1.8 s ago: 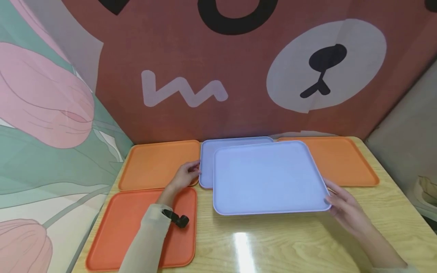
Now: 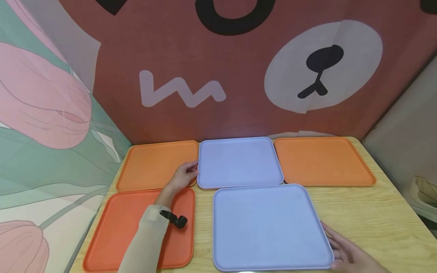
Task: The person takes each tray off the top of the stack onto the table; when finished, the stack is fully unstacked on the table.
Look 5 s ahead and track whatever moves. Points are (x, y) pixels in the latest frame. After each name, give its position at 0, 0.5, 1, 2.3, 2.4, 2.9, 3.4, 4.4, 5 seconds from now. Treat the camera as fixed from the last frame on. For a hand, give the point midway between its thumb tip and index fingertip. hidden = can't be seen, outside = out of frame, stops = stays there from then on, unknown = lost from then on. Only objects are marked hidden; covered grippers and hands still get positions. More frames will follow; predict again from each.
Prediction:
lavender-blue plastic tray: (269, 226) (256, 227) (249, 228) stops
lavender-blue plastic tray: (239, 162) (239, 162) (239, 162) (239, 162) (239, 162) (239, 162) (239, 162) (242, 159) (249, 157)
right hand: (327, 239) (314, 241) (306, 242) (296, 174) (292, 170) (282, 167) (281, 168) (287, 158) (297, 162)

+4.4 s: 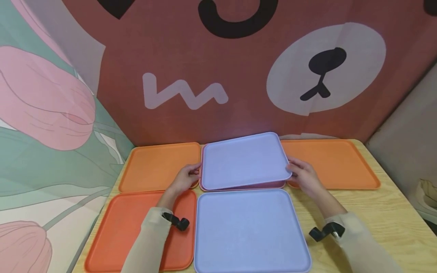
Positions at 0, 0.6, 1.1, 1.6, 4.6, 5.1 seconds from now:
lavender-blue plastic tray: (244, 161) (251, 159) (263, 165) (283, 178) hidden hidden
right hand: (289, 161) (299, 164) (316, 171) (343, 183) unknown

